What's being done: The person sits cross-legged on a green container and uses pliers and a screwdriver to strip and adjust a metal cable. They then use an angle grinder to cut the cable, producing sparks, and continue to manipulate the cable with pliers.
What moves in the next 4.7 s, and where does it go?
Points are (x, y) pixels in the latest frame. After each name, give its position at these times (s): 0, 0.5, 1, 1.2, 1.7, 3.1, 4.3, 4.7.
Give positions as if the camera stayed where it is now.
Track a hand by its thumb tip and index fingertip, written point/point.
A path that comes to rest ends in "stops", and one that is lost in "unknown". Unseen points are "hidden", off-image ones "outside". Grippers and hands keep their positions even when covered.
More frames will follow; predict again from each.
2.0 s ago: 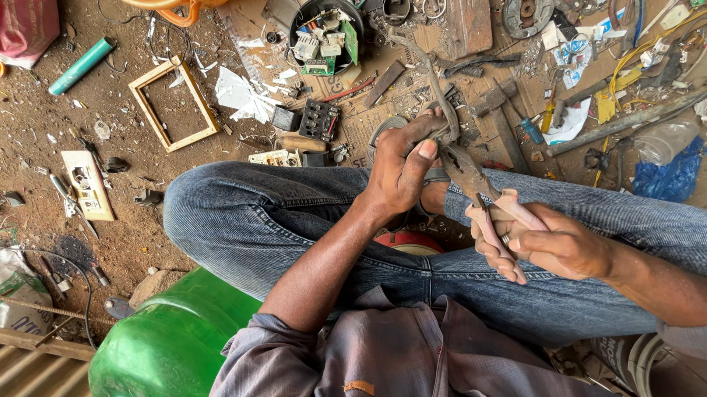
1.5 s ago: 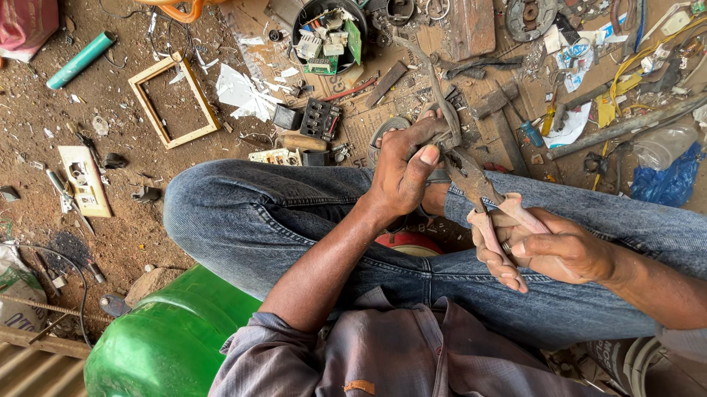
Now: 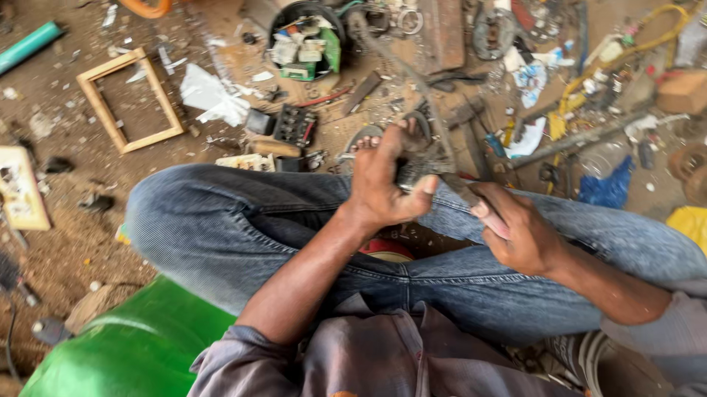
grey cable with dark metal fitting: (440, 146) (440, 147) (421, 102) (400, 57) (450, 31) (422, 81) (474, 19) (467, 12)
pink-handled pliers: (475, 202) (469, 208) (464, 177) (543, 132) (517, 70) (527, 105) (527, 105) hidden
angle grinder with red disc: hidden hidden hidden hidden (671, 245) (634, 112) (565, 104) (511, 69)
left hand: (434, 176)/(417, 142) (427, 174)/(412, 153) (410, 112)/(400, 126) (409, 71)/(406, 79) (442, 41)/(418, 33) (545, 186)/(567, 134) (456, 60)/(454, 65) (454, 64)/(452, 69)
right hand: (486, 223)/(468, 189) (476, 231)/(465, 221) (480, 208)/(464, 196) (552, 154)/(536, 135) (580, 106)/(599, 85) (644, 135)/(677, 100) (547, 139)/(604, 107) (496, 106)/(554, 54)

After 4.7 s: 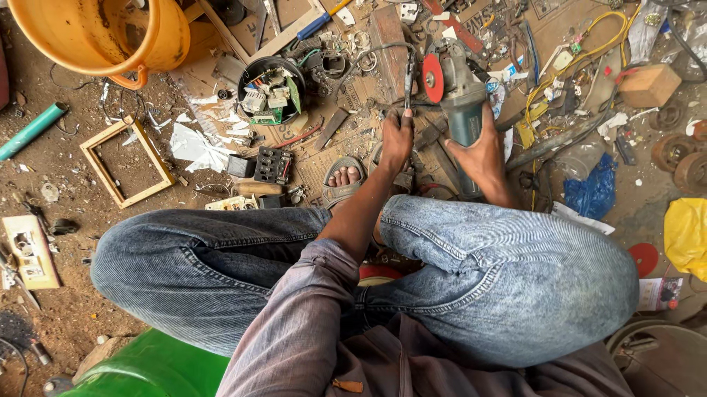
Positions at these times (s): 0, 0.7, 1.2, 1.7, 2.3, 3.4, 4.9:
right hand: (447, 141)/(485, 94) (438, 142)/(475, 104) (435, 145)/(475, 109) (431, 142)/(474, 105) (432, 146)/(474, 110) stops

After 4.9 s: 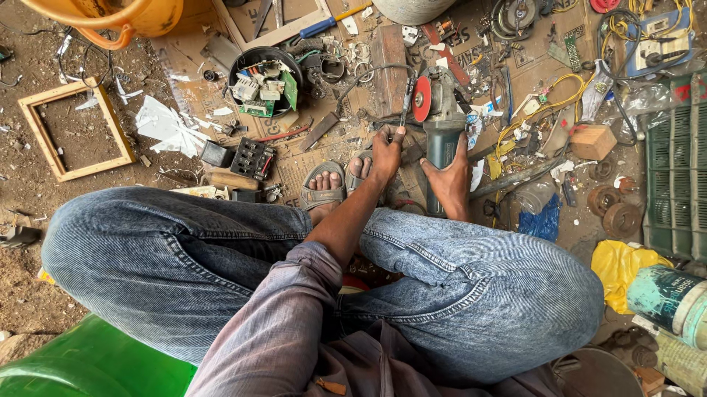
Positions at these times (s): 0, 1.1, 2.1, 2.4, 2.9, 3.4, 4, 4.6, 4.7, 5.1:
grey cable with dark metal fitting: (410, 88) (409, 89) (395, 83) (394, 84) (409, 105) (418, 99) (437, 82) stops
angle grinder with red disc: (443, 130) (439, 131) (473, 144) (459, 139) (474, 149) (504, 165) (524, 176) (528, 153) (557, 172) (603, 264)
left hand: (403, 127)/(404, 134) (401, 128)/(403, 136) (390, 121)/(398, 129) (389, 124)/(395, 132) (387, 130)/(381, 130) (389, 133)/(382, 111) (461, 218)/(486, 213) (459, 158)/(488, 157) (454, 177)/(484, 176) (393, 125)/(390, 105)
right hand: (423, 161)/(465, 130) (417, 161)/(464, 135) (443, 164)/(471, 142) (434, 166)/(471, 132) (447, 172)/(476, 143) (474, 185)/(504, 164) (507, 188)/(492, 178) (538, 197)/(529, 188) (543, 199)/(541, 192) (588, 241)/(595, 246)

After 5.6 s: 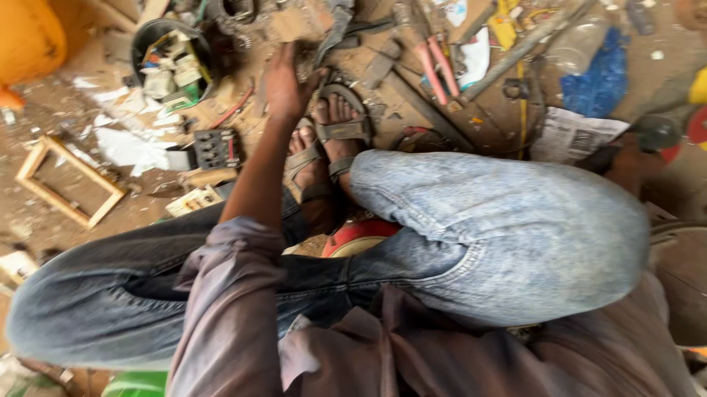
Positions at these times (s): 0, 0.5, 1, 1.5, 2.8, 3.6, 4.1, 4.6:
grey cable with dark metal fitting: (340, 18) (340, 18) (334, 36) (333, 50) stops
angle grinder with red disc: (652, 137) (621, 139) (619, 152) (619, 152) hidden hidden hidden hidden
screwdriver with light blue handle: hidden hidden hidden hidden (394, 31) (396, 23) (388, 17) (383, 21)
left hand: (324, 74)/(300, 48) (323, 71)/(317, 60) (327, 71)/(318, 69) (333, 94)/(326, 102) (331, 68)/(330, 76) (334, 73)/(332, 79) (329, 84)/(333, 82) (327, 85)/(331, 82)
right hand: (497, 118)/(510, 109) (472, 111)/(485, 99) (424, 99)/(431, 90) (408, 90)/(407, 83) (406, 36)/(400, 26) (410, 26)/(410, 15) (413, 22)/(414, 12) (407, 20)/(405, 18)

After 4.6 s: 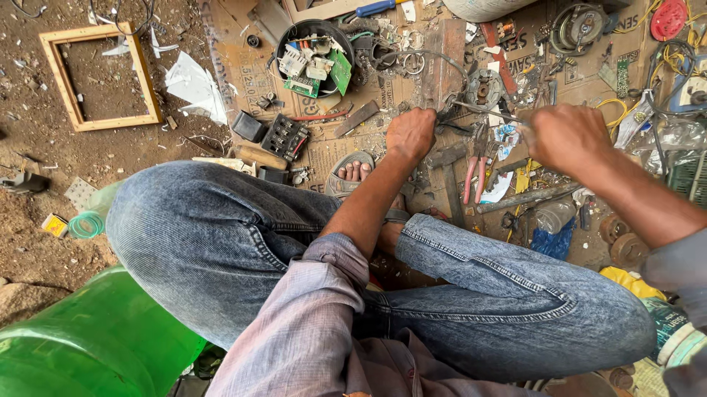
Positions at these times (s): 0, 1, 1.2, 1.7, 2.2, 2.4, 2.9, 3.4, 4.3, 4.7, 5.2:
grey cable with dark metal fitting: (449, 103) (452, 104) (451, 105) (452, 104) (450, 106) (450, 106) (449, 106) (448, 106) (451, 102) (452, 101) (470, 82)
screwdriver with light blue handle: (508, 117) (508, 126) (510, 126) (509, 127) (509, 131) (508, 135) (507, 133) (509, 136) (512, 136) (513, 137) (511, 131)
left hand: (421, 127)/(424, 126) (424, 126)/(427, 126) (424, 127)/(425, 127) (424, 126)/(426, 126) (422, 127)/(425, 128) (420, 127)/(424, 128) (420, 127)/(423, 128) (421, 127)/(423, 129) (422, 126)/(425, 127) (422, 123)/(425, 127) (429, 111)/(435, 86)
right hand: (530, 130)/(525, 126) (524, 138)/(524, 128) (525, 143)/(530, 129) (524, 142)/(536, 136) (522, 143)/(535, 133) (520, 152)/(536, 134) (520, 145)/(530, 140) (521, 148)/(533, 138) (519, 149)/(531, 138) (517, 148)/(525, 137) (519, 141)/(517, 137)

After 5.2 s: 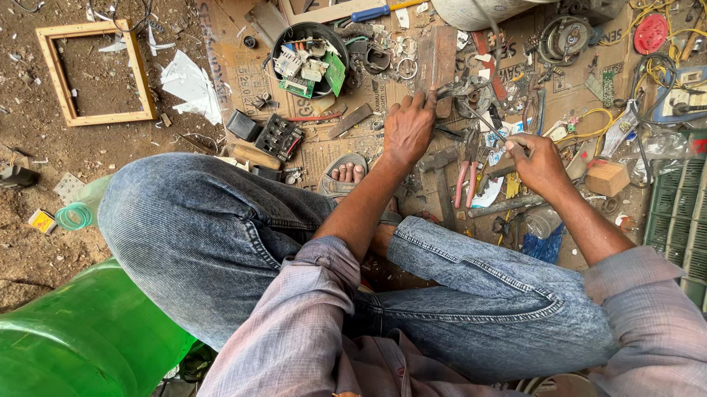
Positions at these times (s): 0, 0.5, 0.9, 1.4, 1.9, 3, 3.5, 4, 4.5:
grey cable with dark metal fitting: (462, 87) (471, 80) (470, 75) (469, 77) (471, 75) (471, 81) stops
left hand: (421, 114)/(428, 90) (437, 107)/(438, 85) (437, 106)/(436, 90) (436, 105)/(436, 93) (438, 107)/(436, 95) (439, 109)/(436, 95) (439, 110)/(437, 101) (446, 110)/(443, 102) (444, 114)/(440, 111)
right hand: (508, 146)/(505, 142) (511, 142)/(508, 145) (509, 139)/(505, 142) (502, 137)/(500, 139) (506, 134)/(499, 140) (502, 138)/(506, 139) stops

